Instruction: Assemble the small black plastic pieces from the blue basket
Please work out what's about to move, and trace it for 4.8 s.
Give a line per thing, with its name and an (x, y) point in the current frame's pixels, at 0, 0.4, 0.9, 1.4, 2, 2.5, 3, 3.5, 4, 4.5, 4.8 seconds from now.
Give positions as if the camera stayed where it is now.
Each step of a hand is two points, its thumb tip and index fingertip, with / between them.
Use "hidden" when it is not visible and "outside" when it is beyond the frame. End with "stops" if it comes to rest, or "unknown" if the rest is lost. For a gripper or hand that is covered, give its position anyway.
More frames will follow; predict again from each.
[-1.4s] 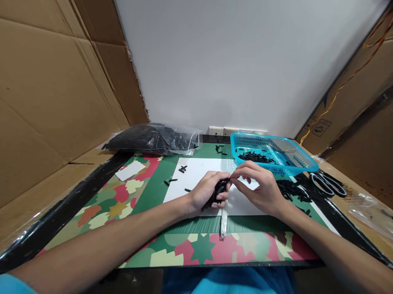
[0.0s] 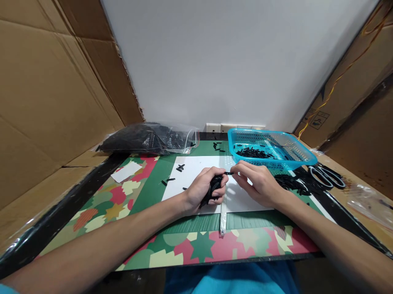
white pen-like tool: (223, 212) (223, 212) (223, 212) (223, 212) (223, 212) (223, 212) (223, 212) (223, 212) (223, 212) (223, 212) (229, 220)
small black plastic piece: (228, 173) (229, 173) (255, 154) hidden hidden hidden hidden hidden hidden hidden hidden
right hand: (235, 176)/(231, 177) (235, 175)/(231, 177) (257, 161)/(255, 164) (236, 180)/(230, 177) (237, 172)/(234, 174) (236, 174)/(231, 172) (234, 176)/(231, 176) (234, 177)/(232, 177) (233, 178)/(232, 180) (228, 191)/(222, 194) (239, 201)/(239, 203)

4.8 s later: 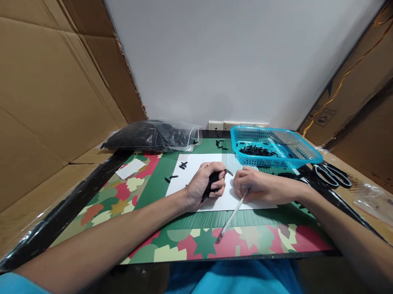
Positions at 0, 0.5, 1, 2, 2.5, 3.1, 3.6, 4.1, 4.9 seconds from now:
bunch of small black plastic pieces: (211, 182) (213, 186) (213, 185) (211, 180) (211, 180) (210, 183) (207, 179) (206, 176) (206, 183)
white pen-like tool: (232, 216) (268, 154) (269, 167) (262, 183) (259, 208) (279, 174) (275, 175) (270, 192) (259, 218)
left hand: (226, 166)/(219, 178) (230, 171)/(221, 181) (230, 171)/(222, 181) (225, 167)/(219, 177) (223, 164)/(218, 173) (230, 168)/(216, 178) stops
right hand: (242, 198)/(242, 201) (260, 167)/(263, 164) (247, 175)/(250, 172) (236, 177)/(245, 181) (237, 182)/(233, 185) (246, 167)/(252, 168) (244, 175)/(248, 177) (242, 183)/(238, 185) (242, 193)/(240, 206)

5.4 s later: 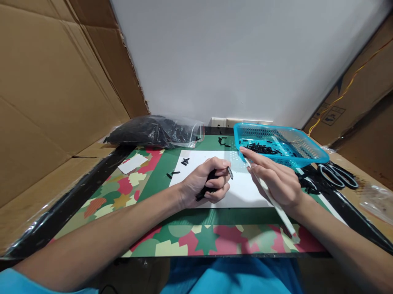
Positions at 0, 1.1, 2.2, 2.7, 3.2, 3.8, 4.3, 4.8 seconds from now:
bunch of small black plastic pieces: (208, 181) (211, 173) (210, 174) (211, 174) (212, 176) (211, 176) (209, 176) (210, 179)
white pen-like tool: (270, 198) (287, 185) (289, 178) (288, 183) (255, 213) (249, 191) (240, 198) (240, 198)
small black plastic piece: (230, 172) (230, 168) (230, 166) (229, 166) (230, 164) (231, 166) (230, 165) (231, 168)
left hand: (228, 167)/(216, 176) (232, 161)/(218, 174) (230, 160)/(217, 172) (231, 160)/(217, 173) (231, 158)/(219, 172) (231, 161)/(218, 173) (226, 160)/(217, 172) (228, 165)/(219, 175)
right hand: (251, 173)/(246, 175) (245, 177)/(252, 178) (248, 173)/(254, 174) (245, 176)/(249, 177) (241, 183)/(235, 188) (242, 174)/(238, 176) (237, 181)/(239, 182) (237, 175)/(233, 174)

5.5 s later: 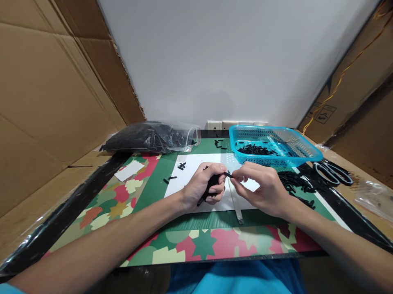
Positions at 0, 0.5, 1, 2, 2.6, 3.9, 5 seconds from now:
right hand: (235, 181)/(234, 184) (235, 179)/(234, 183) (236, 178)/(234, 183) (237, 174)/(232, 175) (235, 175)/(231, 177) (229, 185)/(232, 185) (236, 175)/(244, 170)

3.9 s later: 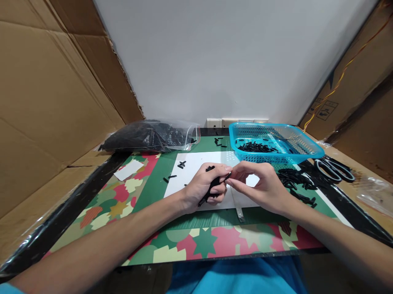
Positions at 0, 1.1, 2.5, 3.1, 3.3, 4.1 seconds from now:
small black plastic piece: (227, 176) (232, 170) (234, 171) (235, 174) (236, 173) (232, 171)
left hand: (233, 167)/(221, 181) (229, 167)/(220, 182) (231, 170)/(222, 185) (236, 174)/(223, 188) (234, 173)/(223, 189) (229, 171)/(219, 186)
right hand: (229, 183)/(232, 184) (237, 173)/(245, 168) (243, 175)/(245, 177) (249, 175)/(254, 189) (249, 176)/(258, 190) (244, 172)/(251, 172)

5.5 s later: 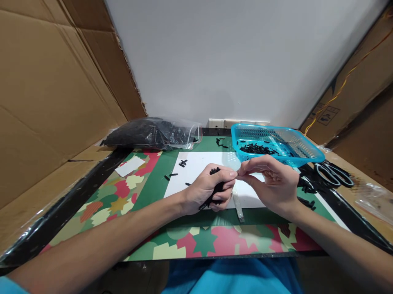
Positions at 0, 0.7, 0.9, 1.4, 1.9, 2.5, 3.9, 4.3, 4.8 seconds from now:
small black plastic piece: (237, 174) (234, 169) (233, 169) (233, 172) (235, 174) (264, 140) hidden hidden hidden
left hand: (239, 175)/(223, 188) (230, 165)/(220, 182) (230, 165)/(220, 182) (234, 167)/(222, 184) (234, 167)/(224, 184) (226, 160)/(222, 180) (242, 179)/(226, 187) (231, 162)/(223, 182) (231, 165)/(222, 182)
right hand: (241, 177)/(245, 171) (239, 174)/(238, 171) (240, 173)/(238, 173) (240, 177)/(234, 178) (242, 177)/(241, 182) (269, 144)/(264, 141) (242, 165)/(241, 165) (241, 168)/(242, 165) (236, 173)/(237, 168)

